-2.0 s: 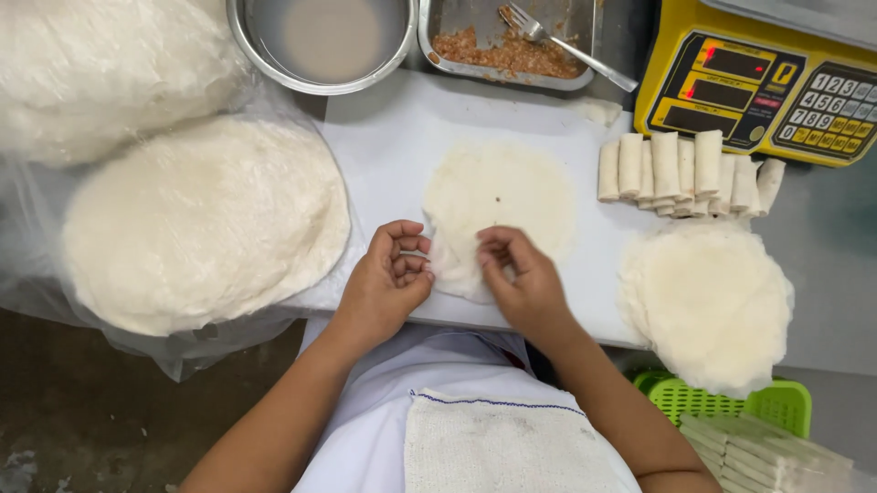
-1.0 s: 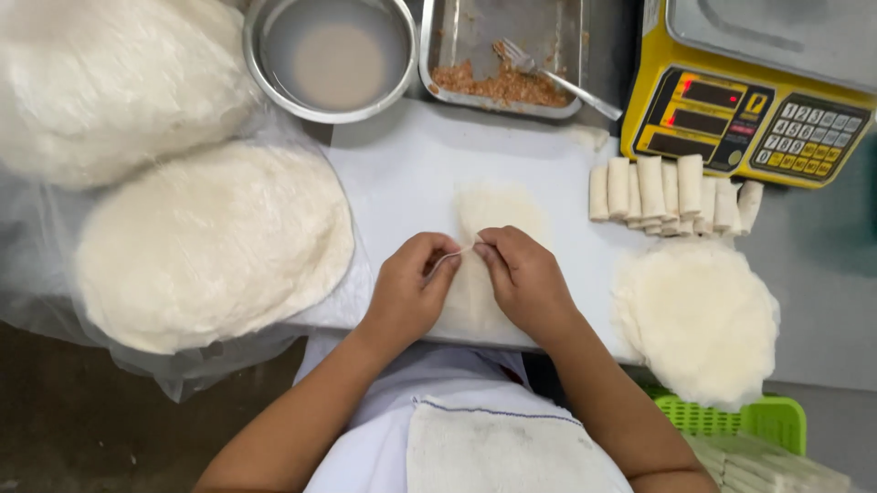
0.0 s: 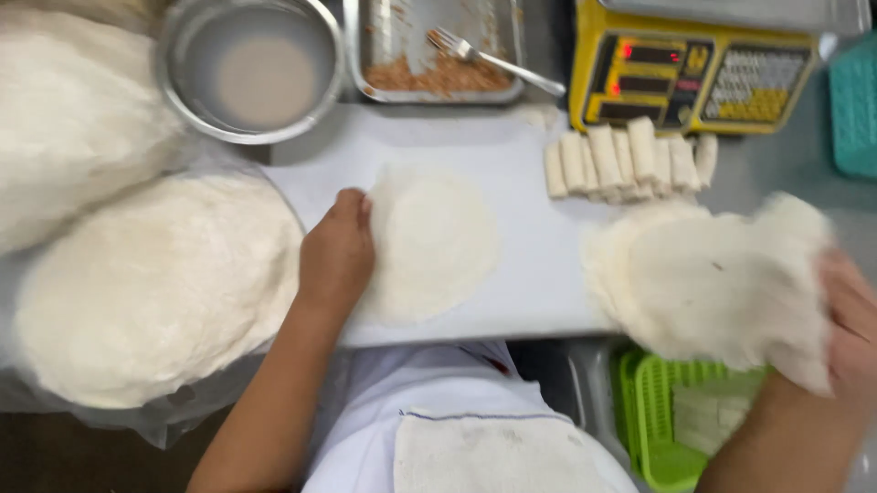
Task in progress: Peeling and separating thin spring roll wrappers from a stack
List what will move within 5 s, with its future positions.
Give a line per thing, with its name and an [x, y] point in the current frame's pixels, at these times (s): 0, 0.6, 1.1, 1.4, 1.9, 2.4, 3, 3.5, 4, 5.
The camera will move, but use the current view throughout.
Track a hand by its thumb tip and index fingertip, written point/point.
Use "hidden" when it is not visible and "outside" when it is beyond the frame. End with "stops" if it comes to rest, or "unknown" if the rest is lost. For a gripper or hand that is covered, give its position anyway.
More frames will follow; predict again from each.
thin round wrapper with a dark spot: [726, 281] [678, 279] [628, 298] [628, 298] [628, 298] [628, 298] [628, 298] [628, 298] hidden hidden
thin round wrapper: [428, 246] [429, 252] [427, 243] [422, 242] [424, 241] [420, 270] [415, 281] [540, 269] [726, 293] [785, 257]
thin round wrapper: hidden hidden hidden hidden hidden hidden hidden [385, 282] [391, 267] [787, 328]
left hand: [371, 206]/[368, 207] [367, 290]/[343, 248] [365, 315]/[347, 262] [372, 306]/[352, 264] [374, 303]/[358, 280] [367, 332]/[362, 294] [370, 284]/[376, 281] [306, 251]/[310, 258] [369, 242]/[357, 259] [717, 295]/[730, 286]
right hand: [789, 311]/[796, 266] [744, 278]/[749, 263] [414, 342]/[417, 291] [403, 289]/[390, 288] [405, 293]/[397, 284] [425, 262]/[417, 246] [447, 237]/[438, 227] [619, 231]/[610, 234] [811, 262]/[770, 261] [834, 355]/[833, 326]

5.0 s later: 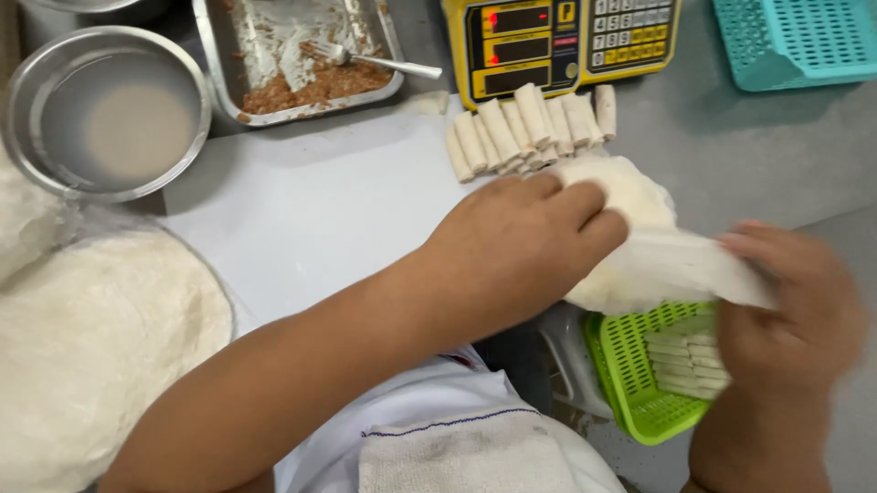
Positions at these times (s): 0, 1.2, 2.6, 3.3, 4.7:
thin round wrapper: [671, 264] [571, 236] stops
clear plastic bag of wrappers: [96, 349] [96, 349] [96, 349] [103, 367] [18, 400]
left hand: [587, 249]/[591, 239] [279, 238]/[281, 202] [151, 461]/[173, 442] [124, 434]/[88, 420] outside
right hand: [726, 280]/[716, 252] [160, 294]/[188, 321] [108, 350]/[94, 347] [171, 361]/[154, 355] [126, 444]/[74, 427]

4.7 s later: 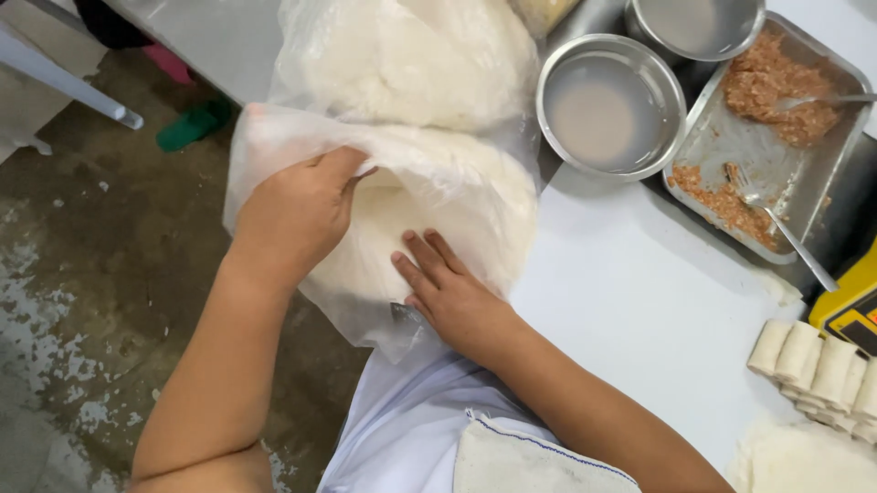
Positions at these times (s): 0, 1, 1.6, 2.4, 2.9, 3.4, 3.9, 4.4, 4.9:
small stack of round wrappers: hidden hidden [612, 343] [603, 299] [567, 336] [597, 312] [609, 315] [628, 324] [632, 322]
clear plastic bag of wrappers: [391, 212] [413, 227] stops
right hand: [403, 299]/[393, 258] [420, 420]/[403, 408] [714, 368]/[722, 349] [602, 380]/[604, 354] [637, 412]/[619, 391] [638, 368]/[637, 336] [602, 400]/[595, 390] [625, 362]/[617, 354] [623, 365]/[621, 360]

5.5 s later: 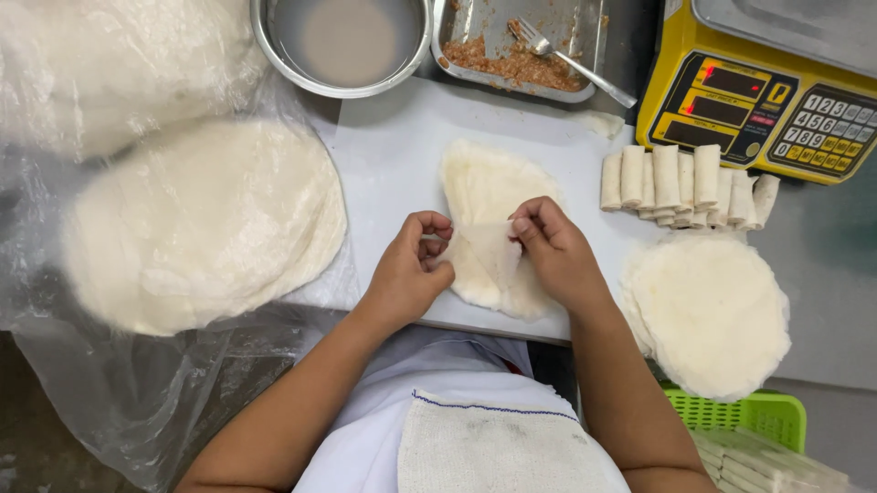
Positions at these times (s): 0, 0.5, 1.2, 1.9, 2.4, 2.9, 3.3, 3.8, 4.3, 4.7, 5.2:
small stack of round wrappers: [499, 219] [456, 249] [219, 203] [224, 226] stops
thin round wrapper: [486, 249] [490, 243] [658, 213] [475, 182] [458, 228] [468, 234] stops
metal fork: [573, 63] [573, 63] [573, 63] [573, 63] [573, 63] [573, 63] [580, 76] [573, 77] [561, 80] [530, 76] [537, 63]
left hand: [445, 269]/[444, 228] [427, 260]/[422, 210] [154, 204]/[136, 173] [454, 238]/[471, 231] [458, 297]/[470, 286] [464, 290]/[469, 278] [466, 308]/[472, 298] [461, 313]/[467, 301] [460, 309]/[464, 300] stops
right hand: [517, 223]/[509, 224] [508, 211]/[498, 202] [739, 173]/[722, 156] [568, 224]/[553, 212] [502, 303]/[502, 263] [511, 286]/[511, 257] [610, 128]/[596, 98] [614, 113]/[591, 79] [626, 107]/[595, 77] [570, 85]/[545, 72] [595, 70]/[567, 54]

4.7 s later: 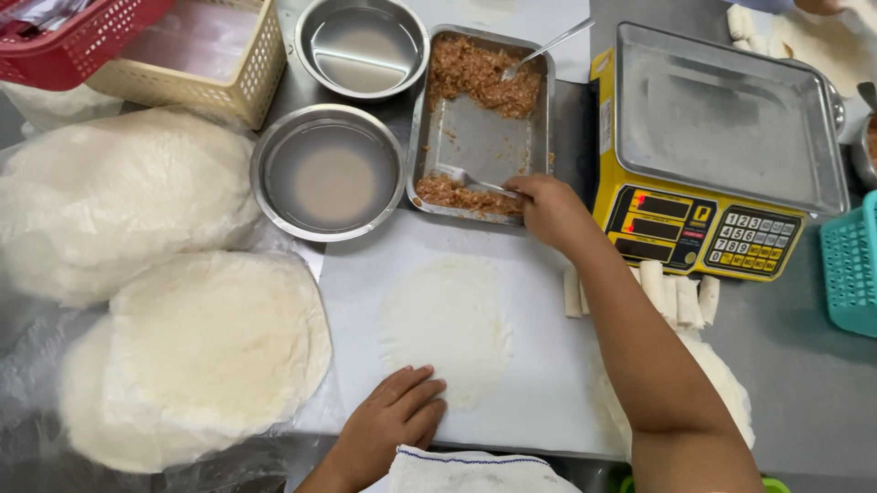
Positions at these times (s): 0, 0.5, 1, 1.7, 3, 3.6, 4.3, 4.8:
metal fork: [493, 188] [496, 183] [501, 215] [550, 219] [537, 181] [532, 188] [555, 202] [541, 180]
left hand: [431, 414]/[439, 405] [435, 415]/[440, 404] [445, 414]/[443, 408] [444, 417]/[441, 412] [427, 217]/[434, 220] stops
right hand: [527, 198]/[506, 186] [545, 194]/[521, 180] [541, 239]/[518, 216] [581, 258]/[568, 227] [566, 178]/[568, 181] [567, 196]/[565, 201] [585, 226]/[577, 220] [585, 207]/[565, 189]

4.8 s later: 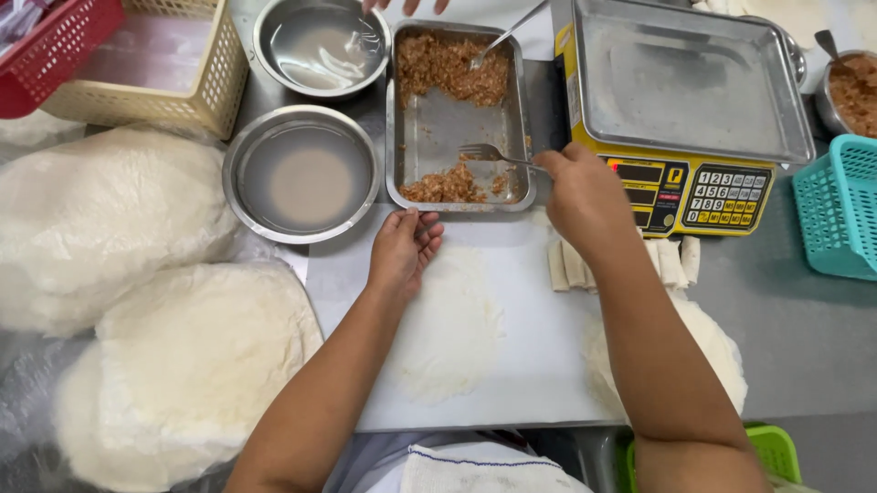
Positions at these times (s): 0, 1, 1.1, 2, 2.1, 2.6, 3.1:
metal fork: [515, 160] [533, 171] [515, 168] [476, 178] [479, 183] [505, 222] [485, 356]
left hand: [411, 209]/[419, 211] [410, 209]/[418, 212] [410, 209]/[418, 212] [409, 209]/[418, 212] [409, 208]/[417, 211] [411, 298]/[411, 286] [419, 393]/[430, 389]
right hand: [559, 181]/[538, 166] [567, 165]/[556, 163] [549, 166]/[537, 163] [512, 179]/[493, 178] [508, 185]/[492, 182] [545, 237]/[536, 223] [536, 363]/[517, 346]

